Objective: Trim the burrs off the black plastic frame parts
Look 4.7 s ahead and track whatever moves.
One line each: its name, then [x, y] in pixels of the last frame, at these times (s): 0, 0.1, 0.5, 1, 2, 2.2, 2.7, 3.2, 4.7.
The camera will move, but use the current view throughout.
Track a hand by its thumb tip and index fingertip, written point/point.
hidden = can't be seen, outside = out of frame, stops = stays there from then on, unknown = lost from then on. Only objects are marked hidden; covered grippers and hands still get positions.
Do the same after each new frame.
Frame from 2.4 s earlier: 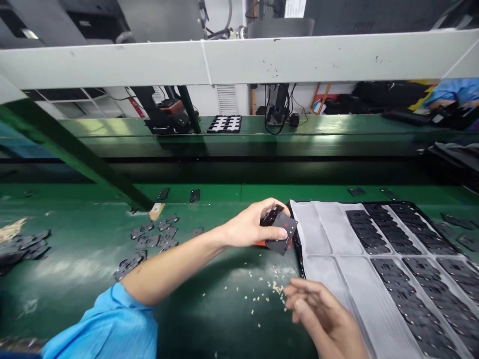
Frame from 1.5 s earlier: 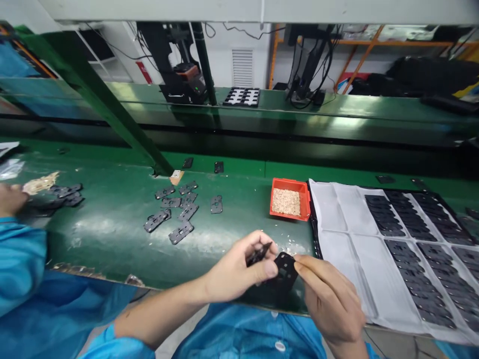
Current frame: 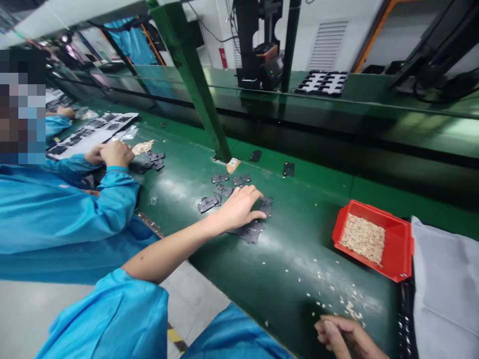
stack of black plastic frames: [261, 207] [263, 204] [268, 201] [388, 200] outside outside outside outside outside
left hand: [260, 217]/[259, 202] [266, 214]/[263, 203] [271, 206]/[263, 196] [399, 202]/[368, 200] outside outside outside outside [356, 251]/[342, 242]

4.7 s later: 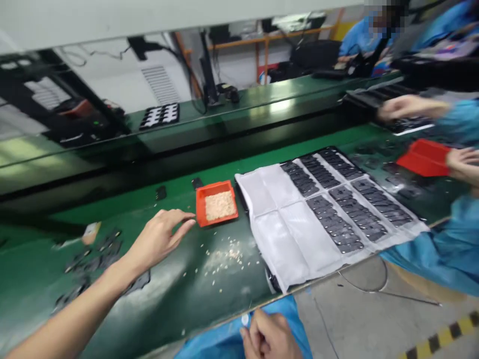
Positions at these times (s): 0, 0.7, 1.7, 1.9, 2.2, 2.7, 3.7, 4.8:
red plastic bin of scraps: [217, 203] [217, 203] [217, 203] [217, 203] [217, 203] [217, 203] [212, 198] [224, 351]
bunch of small beige scraps: [227, 256] [234, 257] [234, 256] [209, 255] [209, 255] [220, 256] [230, 257] hidden
left hand: [196, 221]/[199, 220] [251, 259]/[233, 230] [236, 266]/[243, 243] [201, 257]/[212, 239] [197, 214]/[196, 199] [229, 278]/[221, 241] [201, 199]/[206, 205] [223, 340]/[212, 341]
right hand: [249, 326]/[263, 349] [249, 283]/[250, 257] [240, 257]/[246, 231] [228, 259]/[229, 235] [235, 252]/[236, 233] [247, 248]/[245, 232] [234, 245]/[232, 230] [223, 328]/[212, 291]

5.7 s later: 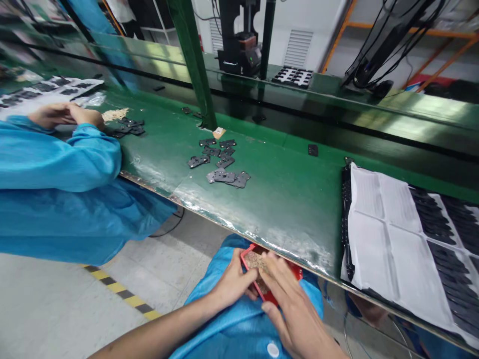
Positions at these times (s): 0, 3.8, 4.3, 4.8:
red plastic bin of scraps: [262, 269] [326, 197] stops
black plastic frame part: [198, 161] hidden [197, 159] [254, 179]
left hand: [262, 268]/[252, 258] [242, 167]/[254, 158] [199, 169]/[197, 160] [257, 180]/[246, 184]

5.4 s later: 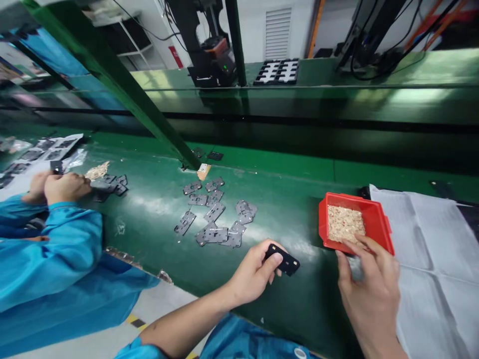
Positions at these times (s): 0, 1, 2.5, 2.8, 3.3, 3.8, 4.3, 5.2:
black plastic frame part: [282, 259] [322, 281] [375, 250] [373, 247] [374, 237] stops
left hand: [285, 252]/[283, 259] [312, 261]/[317, 281] [376, 236]/[363, 260] [378, 234]/[365, 259] [378, 221]/[368, 247] [376, 222]/[367, 247] [377, 223]/[365, 248] [368, 225]/[362, 246]
right hand: [343, 254]/[344, 245] [325, 290]/[317, 278] [405, 267]/[397, 254] [395, 258]/[388, 250] [400, 252]/[395, 241] [404, 249]/[397, 239] [404, 251]/[400, 242] [395, 250]/[396, 244]

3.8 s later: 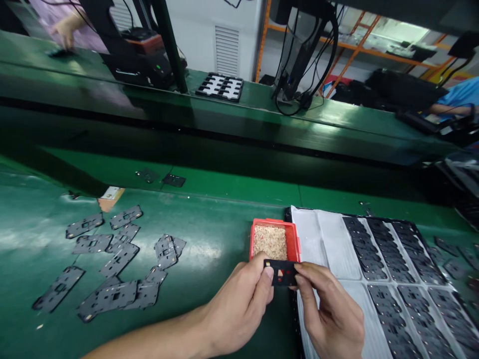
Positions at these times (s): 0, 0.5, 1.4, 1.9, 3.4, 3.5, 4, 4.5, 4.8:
black plastic frame part: [281, 273] [281, 275] [281, 272] [280, 278] [281, 286] [281, 286] [279, 281] [279, 280] [272, 270]
left hand: [278, 264]/[275, 287] [278, 267]/[272, 291] [274, 265]/[271, 287] [275, 275]/[274, 291] [275, 277]/[268, 302] [276, 277]/[268, 301] [273, 269]/[263, 290] [276, 270]/[264, 290] [267, 260]/[262, 279]
right hand: [304, 278]/[296, 274] [303, 281]/[297, 278] [299, 279]/[297, 277] [300, 277]/[292, 280] [310, 287]/[293, 290] [310, 287]/[293, 290] [307, 278]/[301, 289] [298, 279]/[291, 287] [308, 270]/[304, 280]

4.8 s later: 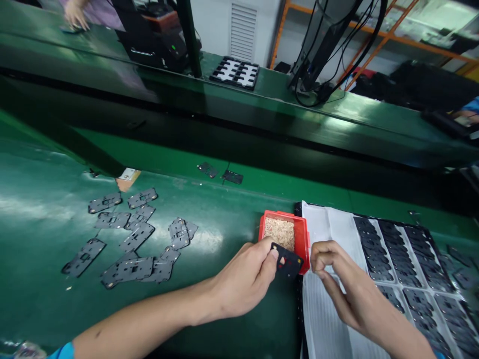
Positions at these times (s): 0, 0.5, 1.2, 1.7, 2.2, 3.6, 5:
black plastic frame part: [286, 260] [285, 256] [287, 263] [290, 265] [292, 267] [285, 260] [292, 287]
left hand: [281, 250]/[274, 267] [279, 255]/[277, 268] [287, 272]/[292, 280] [289, 275]/[291, 285] [293, 277]/[293, 288] [281, 255]/[278, 272] [287, 287]/[288, 302]
right hand: [320, 264]/[316, 272] [313, 253]/[306, 251] [303, 261]/[285, 265] [303, 262]/[288, 266] [306, 264]/[290, 269] [306, 264]/[299, 249] [310, 274]/[299, 277]

